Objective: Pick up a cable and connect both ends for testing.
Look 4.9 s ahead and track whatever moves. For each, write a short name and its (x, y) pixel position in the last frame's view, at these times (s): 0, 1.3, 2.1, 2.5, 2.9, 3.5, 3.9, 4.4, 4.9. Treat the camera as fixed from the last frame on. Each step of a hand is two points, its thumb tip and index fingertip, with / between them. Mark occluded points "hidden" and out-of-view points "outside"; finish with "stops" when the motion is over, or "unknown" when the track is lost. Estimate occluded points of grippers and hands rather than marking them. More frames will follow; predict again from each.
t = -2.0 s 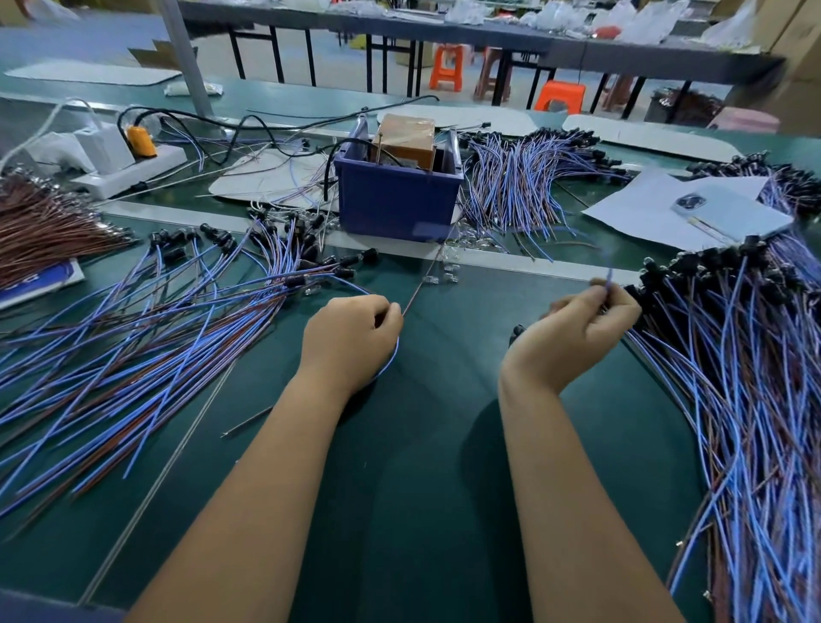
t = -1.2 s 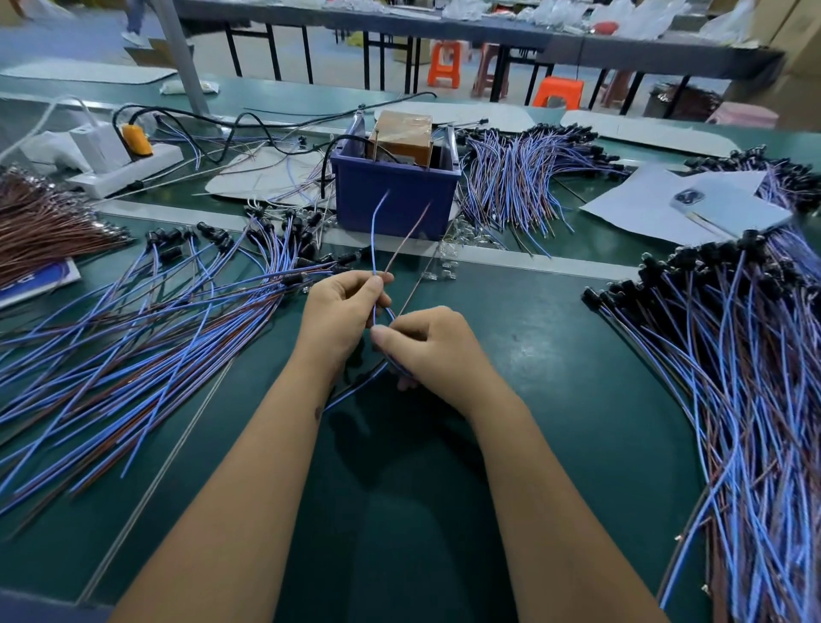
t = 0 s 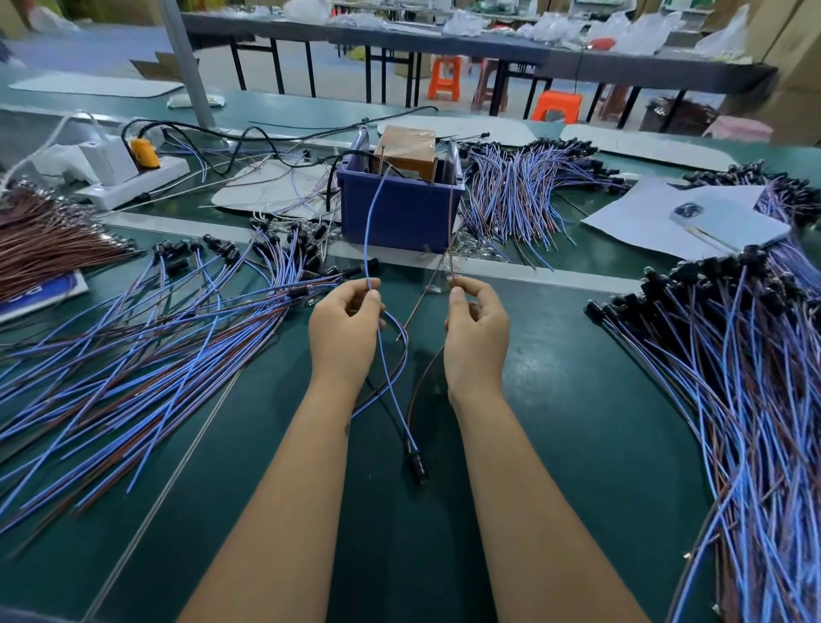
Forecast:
blue and brown cable with bulb socket: (378, 331) (378, 327) (377, 328) (378, 328) (383, 326) (381, 313) (405, 288) (551, 297) outside
left hand: (371, 290)/(382, 282) (366, 294)/(374, 287) (368, 293)/(376, 284) (367, 293)/(374, 283) (377, 291)/(386, 282) (360, 273)/(361, 274) (362, 283)/(355, 283) (539, 297)/(555, 289) (755, 469)/(805, 472)
right hand: (457, 289)/(447, 279) (452, 293)/(446, 271) (456, 292)/(450, 270) (456, 295)/(451, 271) (444, 295)/(435, 267) (369, 343)/(369, 275) (452, 286)/(429, 288) (643, 259)/(619, 261) outside

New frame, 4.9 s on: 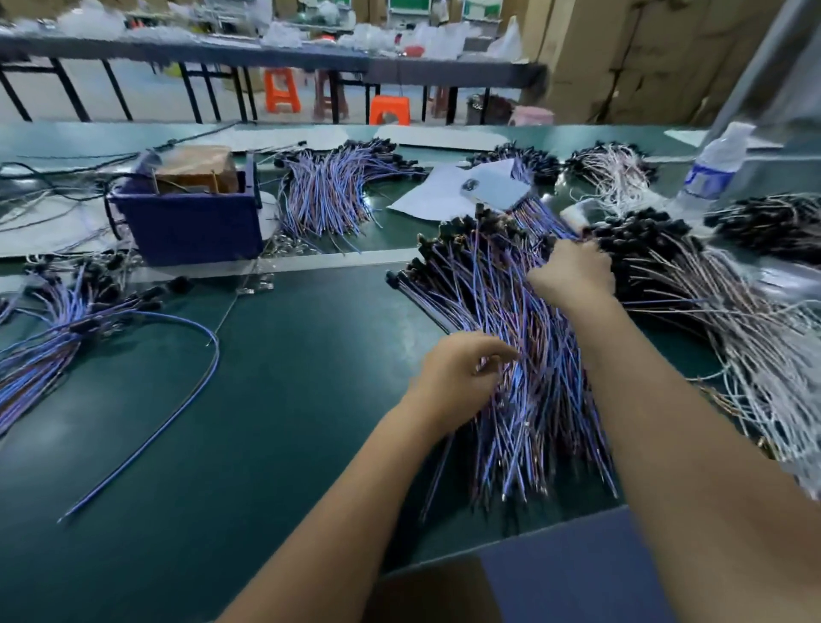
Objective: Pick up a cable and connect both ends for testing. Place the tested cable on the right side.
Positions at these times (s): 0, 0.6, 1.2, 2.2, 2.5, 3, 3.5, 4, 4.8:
blue and brown cable with bulb socket: (216, 349) (216, 349) (211, 326) (250, 302) (321, 305) (232, 315) (148, 345) (183, 337) (178, 328)
left hand: (485, 360)/(512, 352) (195, 344)/(182, 321) (186, 330)/(217, 320) (29, 309)/(50, 286) (204, 319)/(217, 309) (220, 303)/(229, 290) (123, 304)/(137, 299) (173, 299)/(183, 289) (186, 310)/(200, 296)
right hand: (543, 275)/(559, 266) (220, 316)/(228, 305) (233, 331)/(221, 322) (258, 271)/(254, 282) (329, 275)/(320, 278) (242, 296)/(236, 305) (312, 276)/(303, 285) (279, 279)/(266, 282) (268, 274)/(257, 275)

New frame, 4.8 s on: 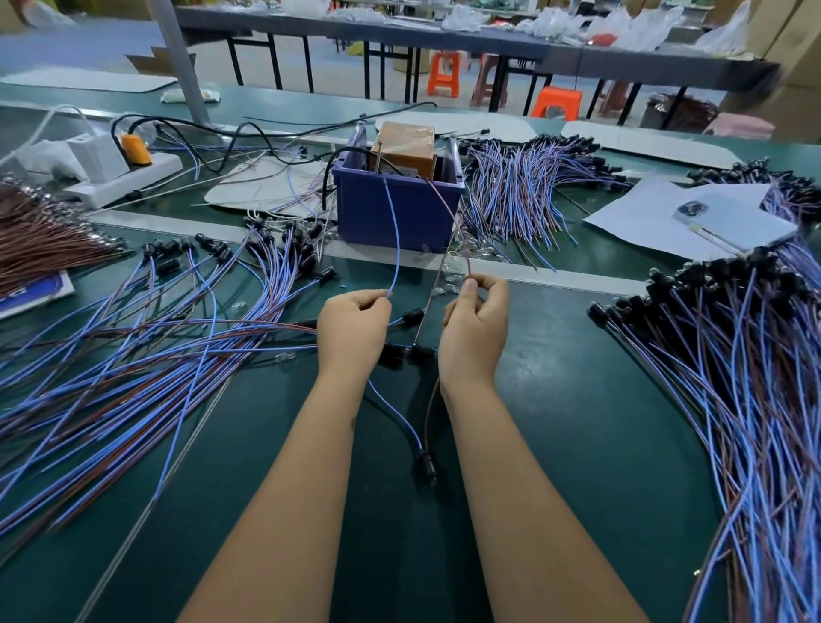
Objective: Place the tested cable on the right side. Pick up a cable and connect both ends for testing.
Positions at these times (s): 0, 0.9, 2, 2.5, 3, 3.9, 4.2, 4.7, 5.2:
blue and brown cable with bulb socket: (375, 321) (373, 311) (425, 309) (337, 321) (336, 305) (362, 314) (361, 310) (367, 308) (369, 315)
left hand: (379, 300)/(392, 288) (379, 283)/(394, 274) (420, 312)/(425, 293) (347, 258)/(366, 270) (334, 242)/(348, 257) (352, 227)/(364, 231) (344, 224)/(359, 230) (339, 229)/(354, 230) (362, 231)/(372, 234)
right hand: (474, 283)/(464, 282) (485, 277)/(473, 273) (443, 276)/(430, 283) (485, 285)/(471, 274) (462, 259)/(450, 251) (463, 269)/(453, 263) (460, 270)/(450, 264) (460, 269)/(448, 264) (454, 271)/(442, 265)

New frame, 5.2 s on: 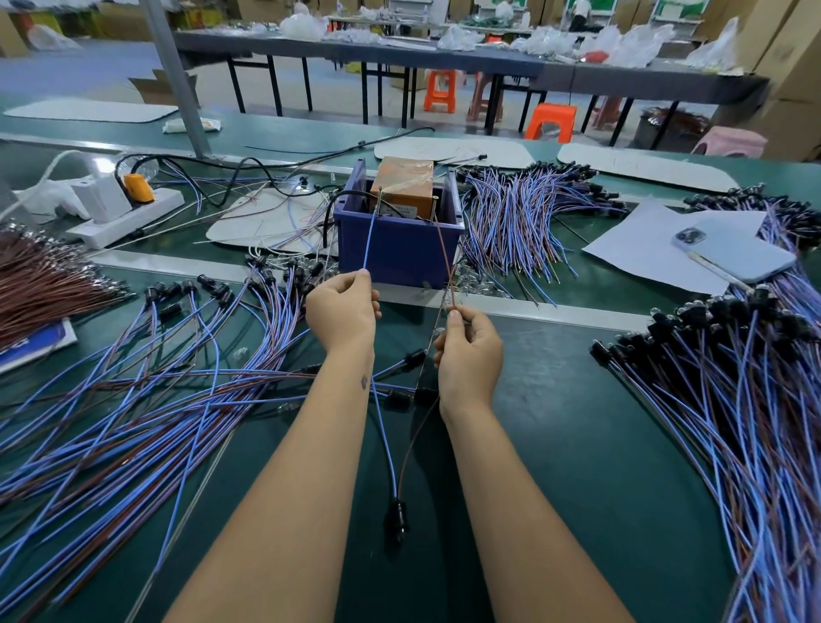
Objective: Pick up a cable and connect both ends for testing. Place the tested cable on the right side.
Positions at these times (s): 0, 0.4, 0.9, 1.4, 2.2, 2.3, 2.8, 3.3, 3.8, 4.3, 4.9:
blue and brown cable with bulb socket: (371, 360) (371, 362) (371, 365) (370, 364) (368, 367) (368, 367) (367, 368) (399, 361) (414, 385) (713, 432) outside
left hand: (363, 274)/(374, 279) (369, 276)/(379, 280) (371, 282)/(382, 285) (370, 280)/(380, 285) (366, 282)/(377, 286) (366, 282)/(377, 286) (366, 283)/(376, 288) (413, 282)/(431, 284) (357, 259)/(376, 253) (643, 456)/(659, 447) (566, 458)/(620, 468)
right hand: (455, 314)/(444, 310) (452, 314)/(442, 308) (450, 313)/(439, 307) (451, 315)/(438, 311) (455, 316)/(441, 316) (455, 316)/(441, 316) (455, 317)/(441, 316) (426, 318)/(416, 305) (379, 394)/(382, 323) (742, 325)/(734, 343) (658, 369)/(679, 338)

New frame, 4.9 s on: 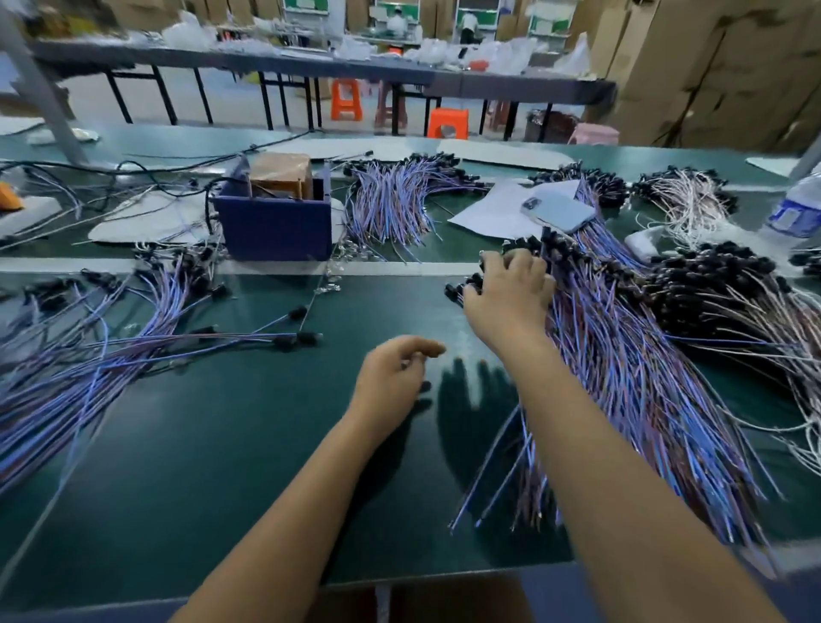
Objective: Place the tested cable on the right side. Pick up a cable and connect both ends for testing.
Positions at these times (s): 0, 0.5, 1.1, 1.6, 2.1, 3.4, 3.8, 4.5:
blue and brown cable with bulb socket: (141, 357) (141, 357) (210, 301) (224, 311) (258, 311) (312, 308) stops
left hand: (413, 358)/(445, 354) (227, 359)/(245, 347) (223, 289)/(252, 293) (261, 322)/(259, 291) (239, 297)/(263, 298) (299, 293)/(304, 281) (244, 290)/(257, 291) (251, 289)/(263, 289)
right hand: (473, 286)/(488, 263) (276, 328)/(278, 325) (295, 325)/(296, 328) (451, 318)/(445, 312) (293, 310)/(281, 319) (321, 291)/(311, 281) (320, 288)/(310, 276) (316, 293)/(303, 281)

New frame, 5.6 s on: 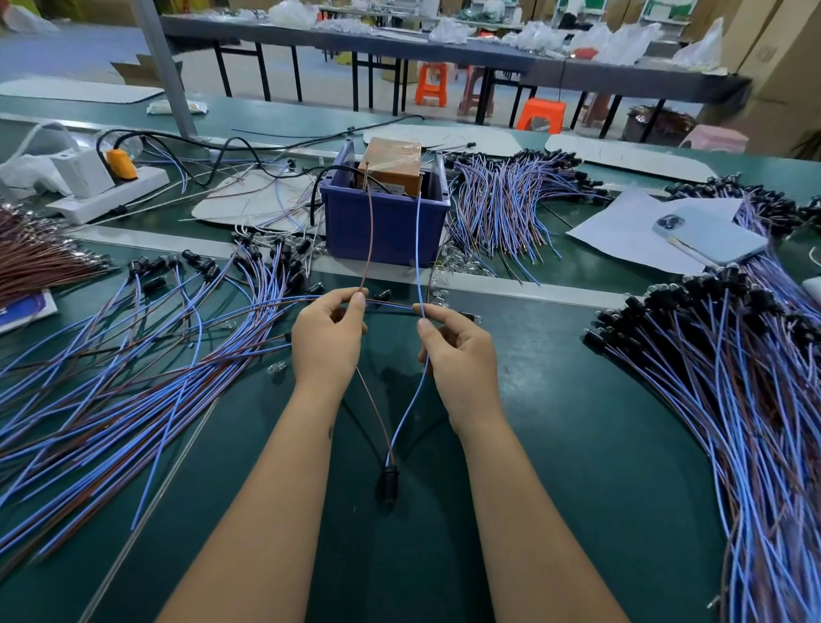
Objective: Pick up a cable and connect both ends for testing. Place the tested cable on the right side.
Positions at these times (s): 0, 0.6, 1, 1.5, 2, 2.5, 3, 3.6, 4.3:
blue and brown cable with bulb socket: (426, 334) (423, 330) (421, 330) (421, 331) (393, 333) (361, 326) (430, 328) (807, 450) hidden
left hand: (356, 293)/(366, 292) (357, 290)/(366, 290) (359, 291)/(367, 290) (358, 291)/(367, 291) (374, 310)/(404, 302) (351, 288)/(352, 278) (423, 343)/(429, 337) (712, 470)/(772, 460) (353, 366)/(359, 362)
right hand: (420, 320)/(412, 306) (419, 319)/(411, 305) (416, 320)/(406, 304) (419, 318)/(409, 305) (394, 336)/(383, 317) (347, 376)/(347, 307) (490, 307)/(461, 311) (802, 350)/(815, 337) (410, 331)/(416, 319)

